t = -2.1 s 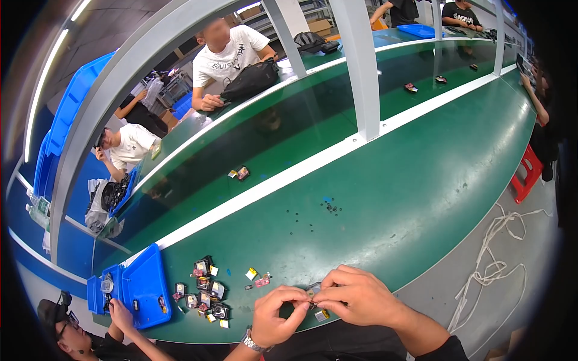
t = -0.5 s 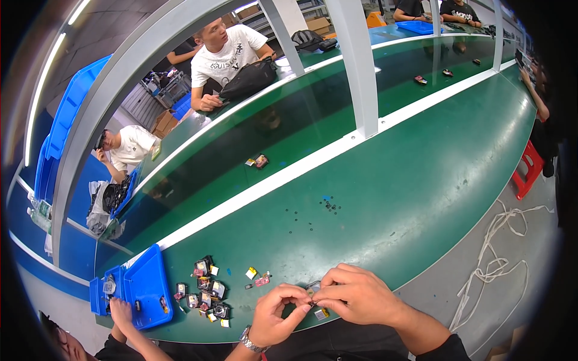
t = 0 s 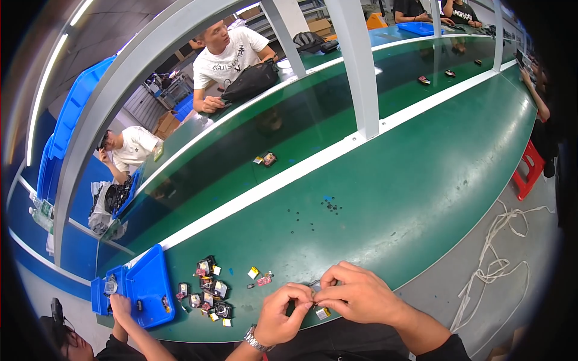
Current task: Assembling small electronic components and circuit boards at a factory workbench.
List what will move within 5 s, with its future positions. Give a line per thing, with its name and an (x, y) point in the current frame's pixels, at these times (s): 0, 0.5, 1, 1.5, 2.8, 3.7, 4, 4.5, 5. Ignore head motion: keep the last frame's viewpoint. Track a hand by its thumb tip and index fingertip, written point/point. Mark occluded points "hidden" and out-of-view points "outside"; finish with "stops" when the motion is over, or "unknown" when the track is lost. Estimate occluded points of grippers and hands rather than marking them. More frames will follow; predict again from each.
black module with red circuit board and battery: (316, 292) (316, 292) (314, 294) (286, 333) (290, 351) stops
left hand: (309, 304)/(306, 298) (308, 306)/(305, 292) (308, 288)/(311, 274) (291, 333)/(291, 314) (296, 352)/(299, 340) (291, 350)/(292, 340) (292, 351)/(293, 340) (295, 348)/(294, 338) (297, 346)/(297, 335)
right hand: (322, 302)/(319, 300) (323, 301)/(318, 298) (322, 303)/(318, 300) (301, 339)/(299, 334) (304, 358)/(301, 352) (304, 354)/(294, 351) (305, 352)/(297, 349) (305, 352)/(298, 347) (308, 350)/(298, 343)

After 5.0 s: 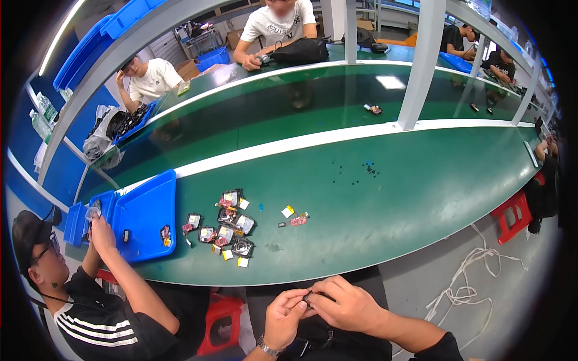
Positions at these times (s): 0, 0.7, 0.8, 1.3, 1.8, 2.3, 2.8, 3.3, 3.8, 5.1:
black module with red circuit board and battery: (308, 298) (307, 295) (306, 293) (308, 294) (295, 166) (287, 117) stops
black module with red circuit board and battery: (244, 224) (244, 224) (244, 224) (244, 224) (244, 224) (244, 224) (244, 224) (254, 226) (343, 244) (337, 241)
left hand: (304, 303)/(304, 292) (302, 300)/(303, 288) (299, 301)/(300, 287) (299, 304)/(299, 289) (285, 159)/(286, 155) (265, 121)/(265, 114) (240, 293)/(244, 291) (271, 300)/(275, 297) (290, 289)/(293, 286) (329, 254)/(331, 247)
right hand: (319, 306)/(314, 296) (314, 300)/(312, 294) (312, 300)/(310, 291) (314, 303)/(312, 291) (372, 228)/(375, 217) (368, 230)/(370, 225) (307, 241)/(304, 227) (261, 217)/(264, 212) (344, 232)/(339, 229) (342, 255)/(339, 252)

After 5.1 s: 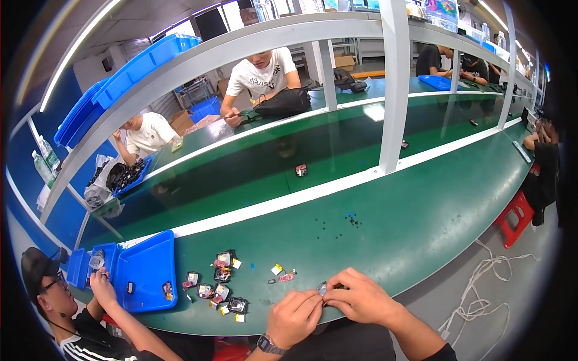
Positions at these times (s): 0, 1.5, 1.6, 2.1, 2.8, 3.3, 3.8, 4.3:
black module with red circuit board and battery: (322, 292) (314, 315) (314, 316) (309, 318) (308, 319) (308, 316) (310, 314) (314, 308)
left hand: (318, 303)/(319, 296) (306, 322)/(309, 318) (306, 323)/(308, 316) (299, 325)/(300, 314) (296, 325)/(297, 317) (296, 323)/(296, 314) (299, 321)/(299, 313) (301, 314)/(302, 308)
right hand: (331, 303)/(328, 300) (322, 324)/(320, 321) (322, 325)/(319, 320) (314, 328)/(311, 322) (308, 331)/(305, 323) (310, 328)/(308, 322) (312, 326)/(308, 322) (314, 321)/(309, 312)

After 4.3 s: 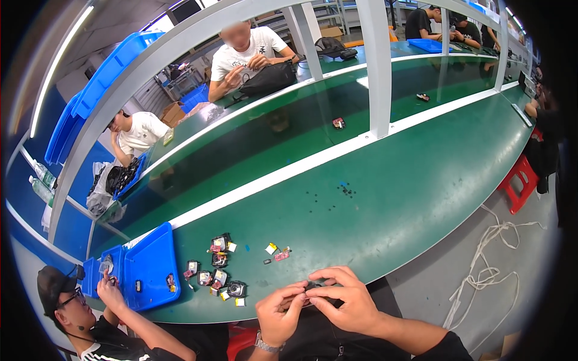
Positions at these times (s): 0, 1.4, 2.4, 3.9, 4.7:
black module with red circuit board and battery: (312, 287) (315, 289) (338, 271) (333, 279) (318, 282)
left hand: (301, 294)/(301, 288) (301, 293)/(303, 290) (84, 73)/(86, 71) (287, 250)/(283, 247) (312, 285)/(304, 276)
right hand: (312, 301)/(307, 292) (316, 301)/(308, 293) (330, 273)/(326, 269) (325, 279)/(321, 274) (326, 284)/(321, 277)

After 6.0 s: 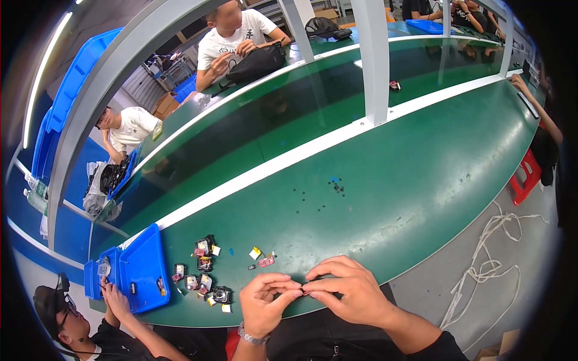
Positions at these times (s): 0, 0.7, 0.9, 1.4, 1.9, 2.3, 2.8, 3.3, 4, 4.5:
black module with red circuit board and battery: (305, 290) (303, 289) (299, 283) (307, 283) (314, 284) (320, 284) (326, 286) (317, 282) (306, 291) (297, 293)
left hand: (297, 292)/(285, 277) (299, 293)/(289, 278) (294, 295)/(283, 280) (284, 286)/(280, 273) (288, 290)/(282, 282) (289, 287)/(288, 276) (315, 287)/(313, 268) (311, 284)/(312, 271) (301, 295)/(302, 266) (291, 299)/(291, 275)
right hand: (313, 295)/(307, 289) (313, 294)/(307, 290) (311, 292)/(305, 288) (301, 290)/(297, 288) (299, 292)/(297, 290) (318, 293)/(312, 290) (320, 300)/(315, 297) (316, 299)/(312, 295) (325, 289)/(316, 283) (315, 300)/(308, 292)

